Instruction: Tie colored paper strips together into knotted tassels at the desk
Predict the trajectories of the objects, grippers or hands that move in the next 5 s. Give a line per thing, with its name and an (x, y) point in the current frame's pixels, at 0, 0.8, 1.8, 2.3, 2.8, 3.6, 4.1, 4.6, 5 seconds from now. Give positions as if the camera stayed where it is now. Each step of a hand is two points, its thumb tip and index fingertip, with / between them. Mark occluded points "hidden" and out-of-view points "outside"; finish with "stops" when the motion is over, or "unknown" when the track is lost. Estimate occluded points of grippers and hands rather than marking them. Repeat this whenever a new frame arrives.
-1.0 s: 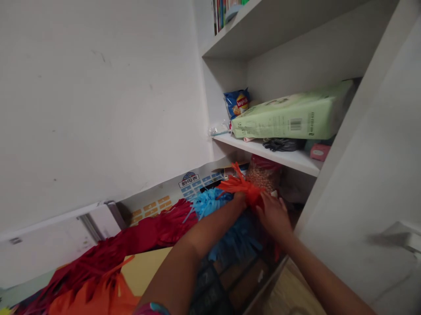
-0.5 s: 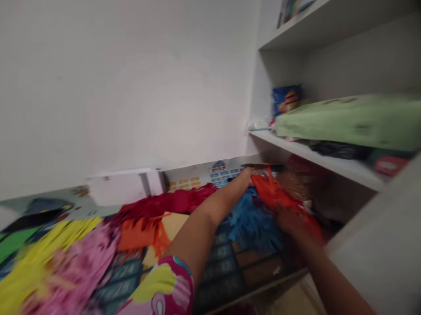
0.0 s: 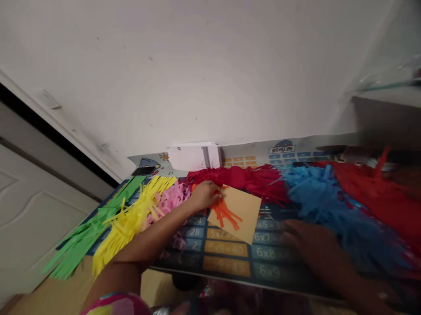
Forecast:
orange fringed paper tassel: (220, 207) (213, 212) (231, 243) (219, 242) (214, 223) (193, 208) (200, 215) (235, 250) (235, 249)
left hand: (221, 194)/(222, 192) (197, 208)/(195, 213) (223, 234)/(223, 236) (188, 231)/(191, 226) (199, 226)/(213, 219) (167, 213)/(178, 196) (169, 225)/(185, 211) (222, 245)/(224, 246) (228, 256)/(227, 255)
right hand: (279, 229)/(277, 222) (223, 212)/(222, 201) (227, 228)/(236, 241) (217, 219)/(219, 221) (208, 225)/(207, 224) (191, 253)/(183, 238) unknown

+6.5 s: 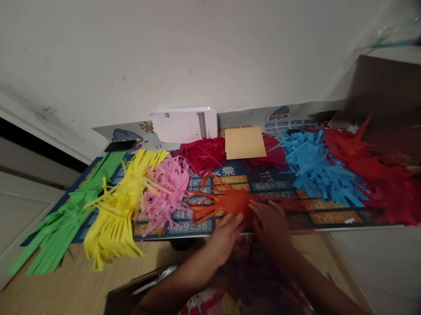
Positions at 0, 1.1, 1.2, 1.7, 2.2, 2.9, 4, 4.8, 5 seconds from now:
orange fringed paper tassel: (237, 205) (253, 199) (257, 206) (247, 205) (251, 195) (248, 206) (249, 199) stops
left hand: (243, 215)/(245, 215) (239, 210)/(251, 200) (245, 215)/(257, 206) (233, 212)/(242, 203) (239, 203)/(245, 186) (243, 219)/(247, 216) (237, 195)/(234, 198) (243, 200)/(242, 201) (241, 199)/(243, 196)
right hand: (256, 216)/(246, 206) (262, 207)/(259, 195) (293, 209)/(286, 201) (257, 216)/(248, 208) (263, 203)/(257, 196) (267, 215)/(258, 212) (258, 191)/(262, 197) (263, 202)/(257, 198) (259, 201)/(255, 198)

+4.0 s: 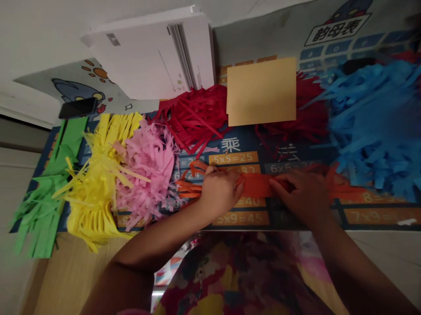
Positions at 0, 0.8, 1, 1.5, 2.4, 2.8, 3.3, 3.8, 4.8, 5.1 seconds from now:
orange fringed paper tassel: (257, 186) (260, 185) (258, 183) (255, 183) (252, 179) (254, 179) (250, 176) (256, 183) stops
left hand: (240, 181)/(235, 182) (247, 191)/(246, 188) (245, 190)/(248, 183) (242, 187)/(243, 186) (237, 177)/(233, 181) (240, 181)/(244, 180) (247, 178)/(243, 180) (239, 197)/(250, 180) (234, 182)/(230, 184) (234, 180)/(230, 184)
right hand: (271, 177)/(275, 183) (277, 193)/(268, 186) (271, 192)/(266, 186) (271, 189)/(267, 186) (266, 175)/(276, 182) (266, 177)/(268, 175) (260, 177)/(261, 180) (265, 182)/(260, 185) (272, 176)/(278, 181) (271, 176)/(280, 183)

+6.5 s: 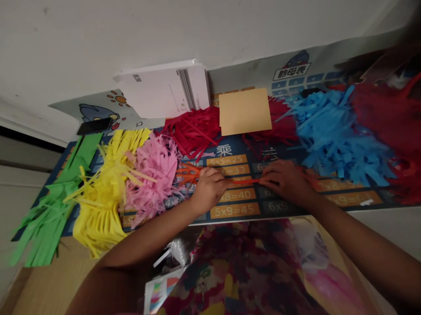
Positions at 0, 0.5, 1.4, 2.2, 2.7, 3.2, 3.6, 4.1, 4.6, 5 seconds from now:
orange fringed paper tassel: (245, 182) (245, 182) (243, 189) (248, 239) (214, 242) (207, 235) (223, 229) (226, 227) (229, 225) (227, 220)
left hand: (230, 185)/(233, 185) (232, 181)/(230, 183) (239, 191)/(241, 192) (258, 224)/(263, 222) (213, 189)/(214, 194) (218, 185)/(219, 190) (231, 190)/(234, 192) (239, 197)/(241, 199) (243, 205)/(245, 203) (242, 203)/(244, 203)
right hand: (260, 180)/(260, 183) (260, 177)/(264, 181) (247, 192)/(243, 193) (260, 216)/(263, 213) (249, 151)/(247, 152) (240, 162)/(238, 162) (244, 187)/(243, 180) (244, 195)/(248, 193) (248, 201)/(252, 204) (248, 200)/(249, 202)

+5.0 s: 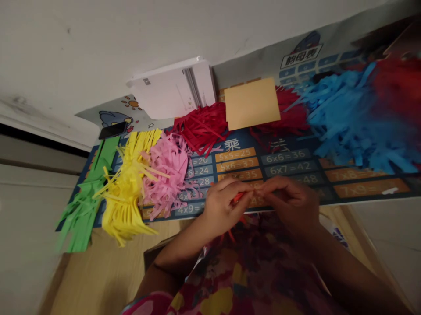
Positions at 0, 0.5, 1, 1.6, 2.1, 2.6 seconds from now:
orange fringed paper tassel: (237, 210) (227, 214) (230, 217) (230, 210) (229, 214) (224, 217)
left hand: (250, 194)/(253, 194) (245, 175)/(247, 178) (244, 177)/(247, 180) (242, 172)/(243, 175) (242, 183)/(243, 185) (246, 192)/(250, 188)
right hand: (256, 191)/(258, 193) (303, 92)/(297, 94) (302, 111)/(298, 111) (295, 113)/(290, 114) (247, 183)/(249, 181) (251, 189)/(248, 187)

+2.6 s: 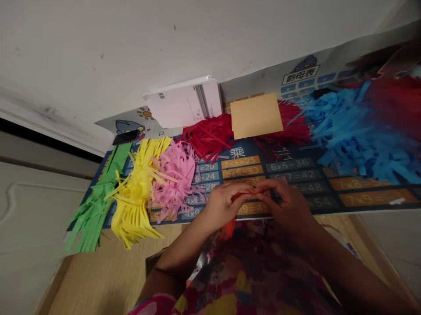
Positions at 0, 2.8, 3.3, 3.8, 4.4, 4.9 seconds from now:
orange fringed paper tassel: (230, 220) (250, 183) stops
thin white ribbon: hidden (200, 269) (226, 290) (280, 278) (352, 239) (407, 273)
left hand: (253, 195)/(256, 191) (199, 268)/(203, 268) (125, 274)/(140, 268) (246, 287)/(248, 263) (289, 233)/(277, 242) (330, 233)/(327, 233)

